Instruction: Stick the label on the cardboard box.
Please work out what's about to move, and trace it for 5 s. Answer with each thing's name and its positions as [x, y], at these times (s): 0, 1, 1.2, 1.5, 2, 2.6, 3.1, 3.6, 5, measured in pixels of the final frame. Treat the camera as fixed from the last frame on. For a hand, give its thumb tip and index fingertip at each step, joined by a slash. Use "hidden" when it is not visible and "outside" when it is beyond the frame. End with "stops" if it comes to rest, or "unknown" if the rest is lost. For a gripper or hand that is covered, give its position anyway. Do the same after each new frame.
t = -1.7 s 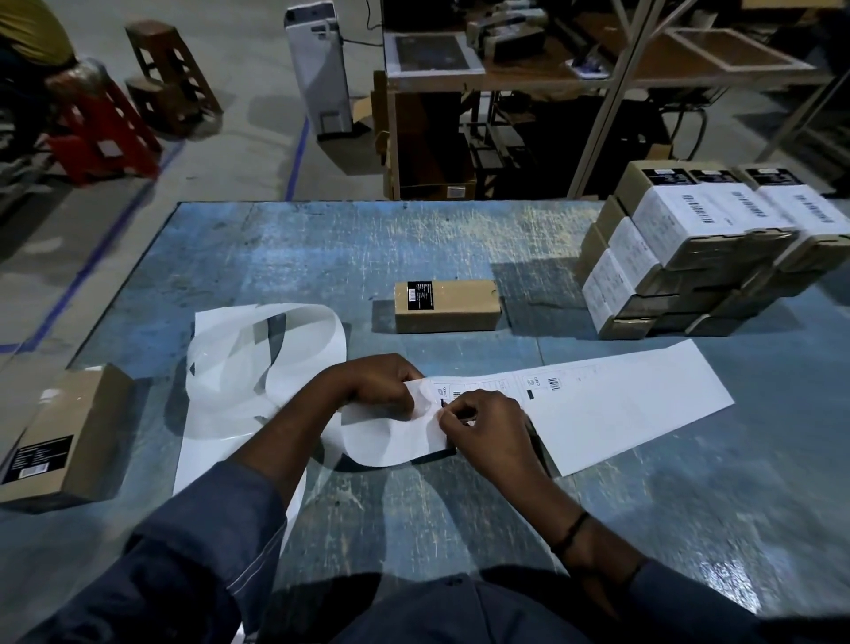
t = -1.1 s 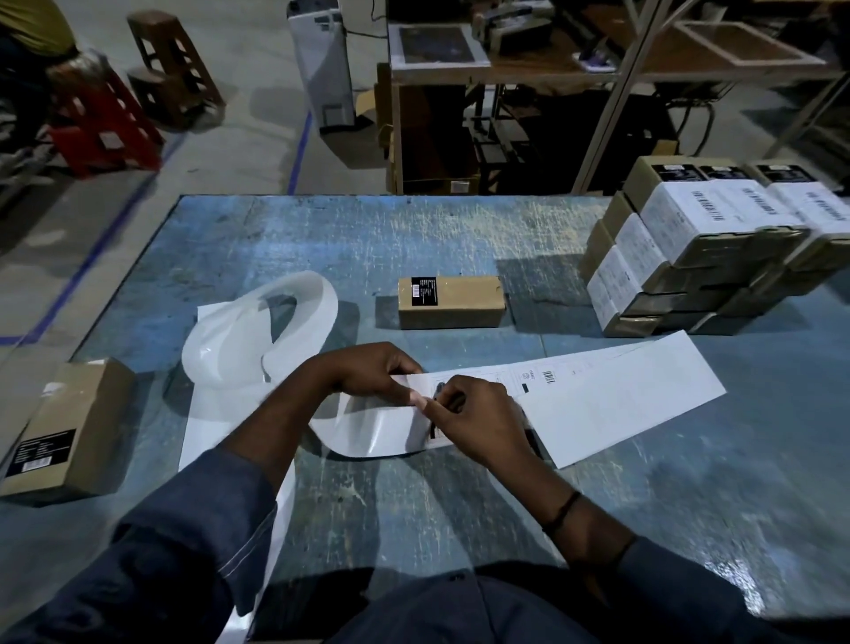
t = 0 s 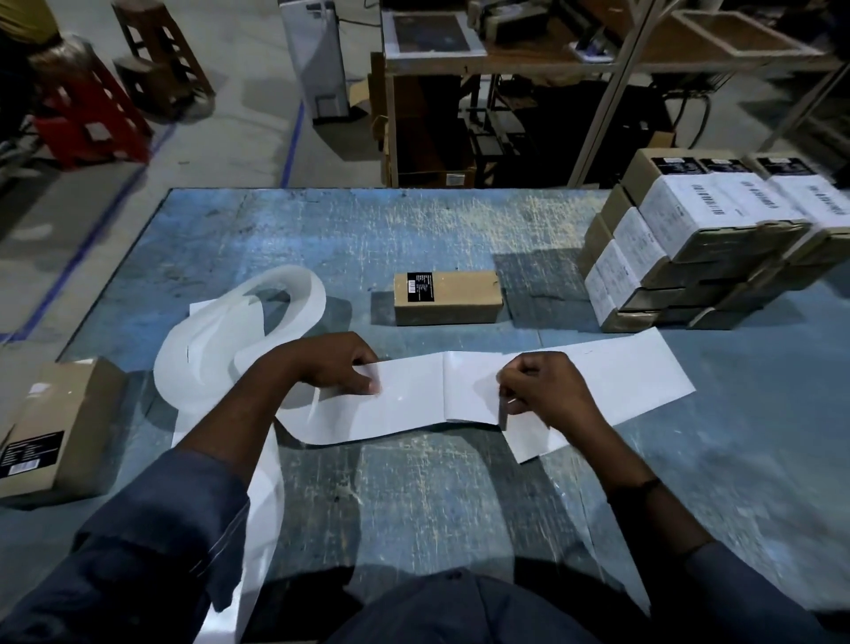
white shipping label: [475, 386] [543, 364] [510, 358] [459, 366] [463, 372] [484, 288] [469, 284] [467, 295] [459, 297]
long white label backing strip: [365, 405] [396, 312] stops
left hand: [377, 387]/[378, 390] [391, 359]/[398, 295] [501, 406]/[481, 332] [446, 363]/[449, 352] [446, 369]/[450, 357] [419, 277]/[419, 276] [426, 277]/[421, 277] [439, 275]/[418, 282] [436, 278]/[440, 269]
right hand: [504, 379]/[503, 390] [570, 348]/[553, 344] [524, 345]/[529, 358] [512, 319]/[493, 355] [496, 354]/[499, 364] [506, 283]/[509, 289] [491, 278]/[495, 284] [487, 285]/[498, 290] [470, 297]/[459, 267]

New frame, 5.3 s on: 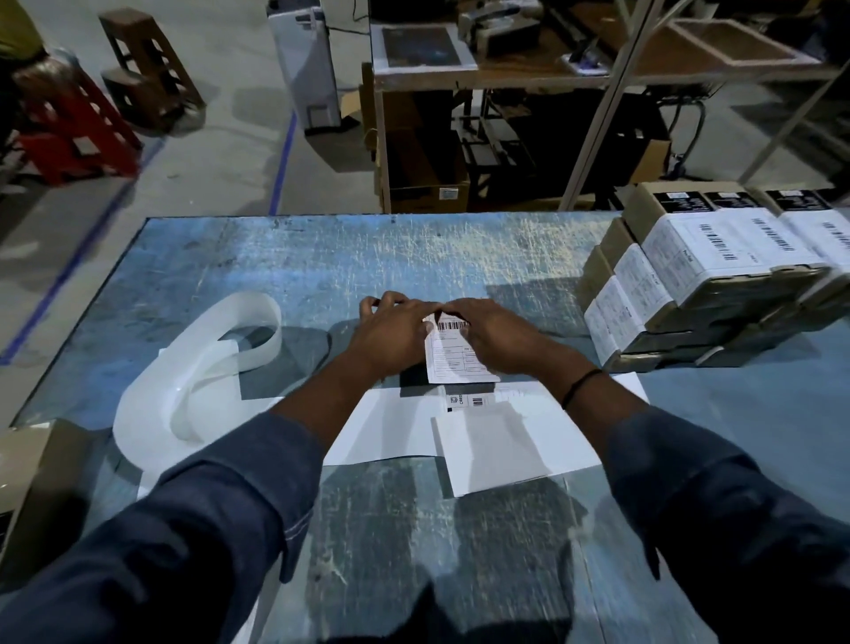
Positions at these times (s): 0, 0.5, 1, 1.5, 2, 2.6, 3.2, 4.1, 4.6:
small cardboard box: [436, 339] [435, 342] [448, 351] [440, 339] [441, 331] [443, 337] [445, 345] [445, 341] [451, 339]
white shipping label: [456, 348] [457, 346] [459, 347] [454, 308] [452, 293] [454, 321] stops
left hand: [432, 317]/[443, 308] [426, 322]/[423, 312] [420, 360]/[427, 319] [414, 333]/[416, 308] [431, 352]/[419, 307] [434, 354]/[436, 316] [456, 325]/[437, 322] [431, 341]/[433, 318] [421, 338]/[422, 299]
right hand: [466, 328]/[446, 308] [476, 313]/[484, 321] [496, 377]/[489, 319] [483, 323]/[476, 310] [469, 342]/[458, 307] [473, 344]/[462, 317] [458, 320]/[456, 318] [481, 342]/[468, 320] [488, 317]/[481, 297]

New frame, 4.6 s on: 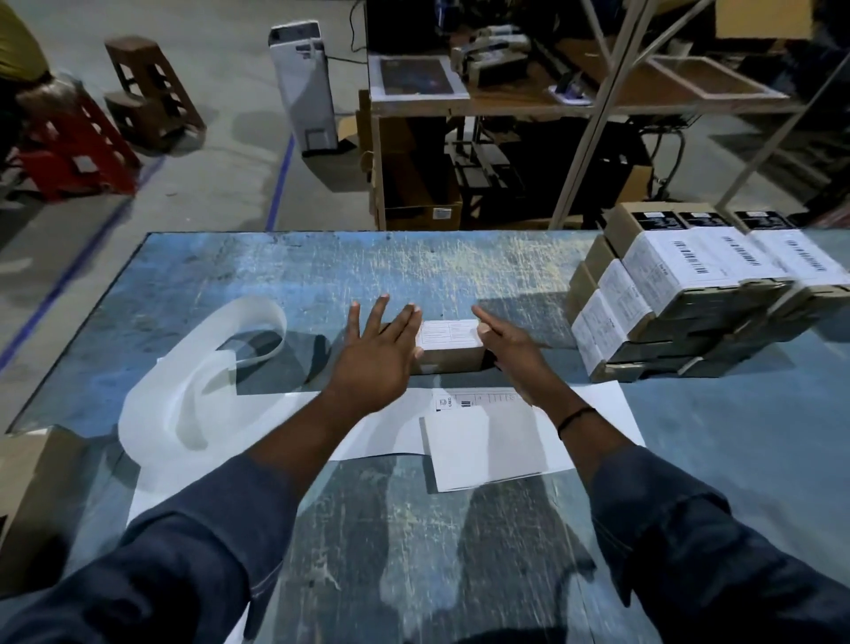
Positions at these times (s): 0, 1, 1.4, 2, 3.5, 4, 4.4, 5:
small cardboard box: [444, 347] [441, 345] [440, 344] [444, 360] [441, 324] [687, 211] [766, 207] [760, 203]
white shipping label: [449, 335] [448, 333] [447, 337] [448, 353] [460, 329] [712, 226] [788, 219] [772, 213]
left hand: [416, 347]/[416, 310] [422, 349]/[414, 316] [420, 357]/[419, 339] [435, 379]/[420, 330] [437, 350]/[430, 346] [727, 240]/[735, 229] [803, 265]/[815, 238] [777, 257]/[776, 227]
right hand: [479, 327]/[473, 309] [469, 340]/[477, 312] [474, 346]/[476, 327] [475, 378]/[470, 328] [452, 356]/[479, 316] [750, 242]/[807, 208] [845, 225]/outside [807, 221]/outside

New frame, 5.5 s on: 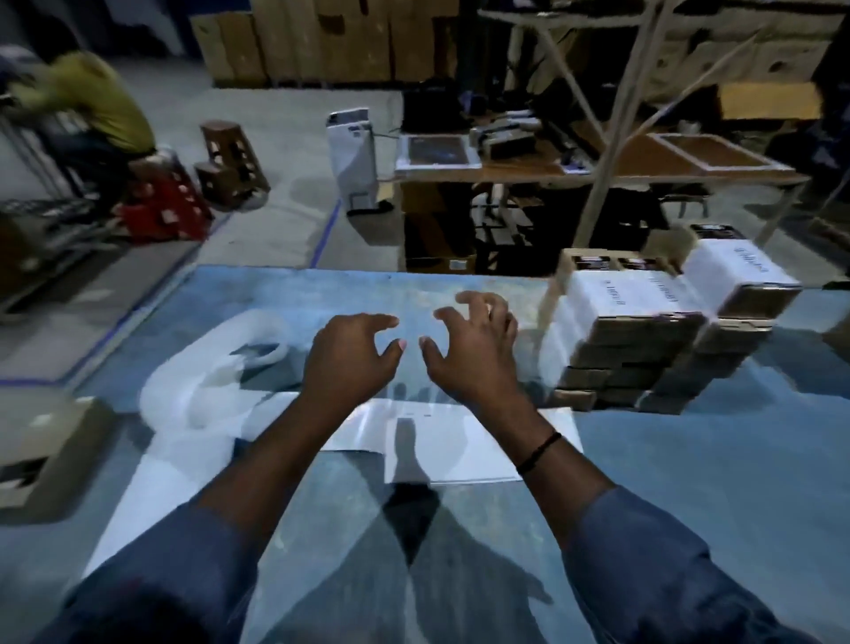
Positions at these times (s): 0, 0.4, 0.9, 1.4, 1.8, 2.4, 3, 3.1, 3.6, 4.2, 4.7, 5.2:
small cardboard box: [48, 458] [48, 458] [33, 457] [81, 385] [317, 349] [399, 364] [391, 363] stops
white shipping label: hidden hidden hidden hidden hidden hidden [401, 433] [391, 434] [380, 447] [357, 452] [363, 458] [361, 460]
long white label backing strip: [359, 425] [359, 425] [359, 425] [359, 425] [359, 425] [359, 425] [282, 426] [275, 427] [268, 448] [299, 461] [303, 464] [299, 471]
left hand: [407, 337]/[395, 319] [167, 414]/[163, 400] [54, 493]/outside [27, 438]/[28, 369] [285, 380]/[296, 324] [367, 379]/[382, 340] [362, 432]/[350, 413] [350, 433]/[339, 415] [349, 446]/[357, 412] [335, 416]/[356, 407] [340, 420]/[357, 405] [347, 431]/[363, 392]
right hand: [426, 339]/[441, 318] [214, 416]/[226, 395] [81, 469]/[38, 429] [117, 405]/[85, 338] [334, 380]/[337, 323] [412, 392]/[424, 340] [408, 433]/[425, 460] [420, 444]/[453, 472] [357, 458]/[374, 440] [330, 435]/[364, 438] [345, 436]/[364, 444] [340, 430]/[363, 447]

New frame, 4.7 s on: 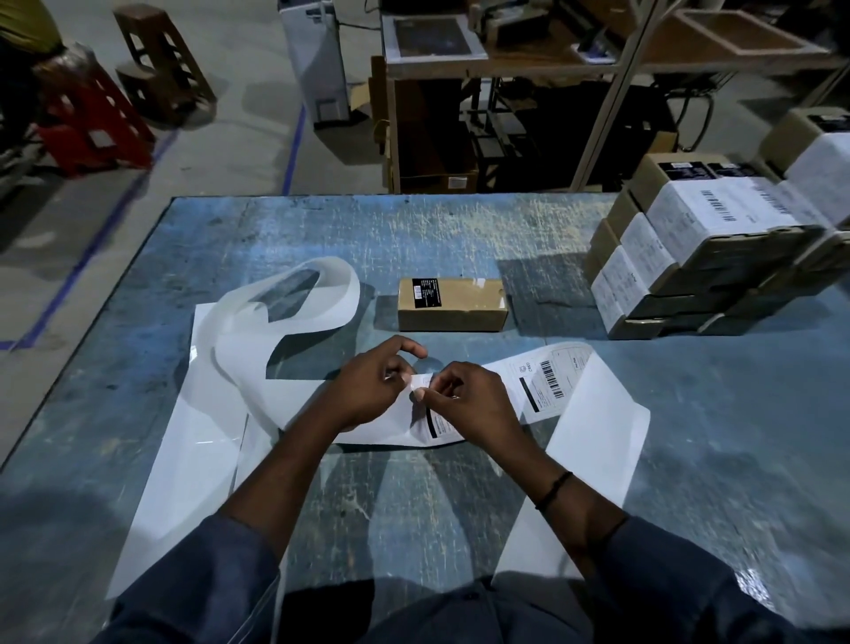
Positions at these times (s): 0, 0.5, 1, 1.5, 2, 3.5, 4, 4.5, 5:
small cardboard box: [452, 304] [452, 304] [452, 304] [452, 304] [452, 304] [452, 304] [433, 300] stops
white shipping label: [438, 412] [437, 414] [450, 390] [511, 373] [530, 344] [493, 300] [476, 290] [474, 297] [471, 300]
long white label backing strip: [379, 425] [375, 433] [394, 410] [379, 396] [406, 358] stops
left hand: [406, 372]/[424, 355] [413, 384]/[426, 340] [386, 369]/[407, 338] [356, 353]/[399, 334] [396, 352]/[411, 296] [419, 298]/[418, 284] [459, 338]/[417, 265] [426, 289]/[430, 276] [443, 287]/[433, 275]
right hand: [415, 390]/[436, 397] [410, 385]/[434, 399] [456, 375]/[459, 385] [551, 343]/[555, 353] [572, 320]/[546, 311] [530, 287]/[524, 292] [499, 283]/[498, 286] [500, 285]/[501, 289] [499, 288]/[504, 294]

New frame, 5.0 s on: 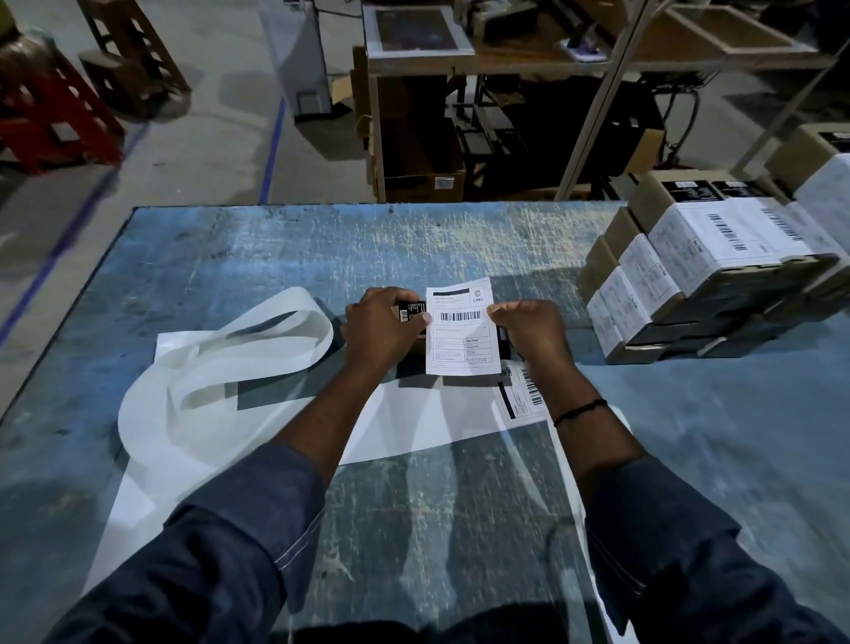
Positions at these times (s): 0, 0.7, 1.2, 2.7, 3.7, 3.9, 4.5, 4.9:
small cardboard box: [418, 327] [422, 327] [439, 330] [448, 338] stops
white shipping label: [461, 327] [462, 328] [461, 339] [458, 303] [458, 329] stops
left hand: [430, 313]/[420, 301] [425, 316]/[416, 297] [456, 329]/[455, 294] [434, 352]/[426, 321] [456, 331]/[436, 328] [452, 354]/[436, 327] [451, 344]/[434, 328] [430, 347]/[436, 317]
right hand: [491, 312]/[496, 320] [490, 308]/[513, 306] [479, 315]/[463, 299] [474, 346]/[464, 313] [460, 331]/[461, 321] [463, 357]/[460, 323] [469, 344]/[462, 320] [492, 346]/[475, 317]

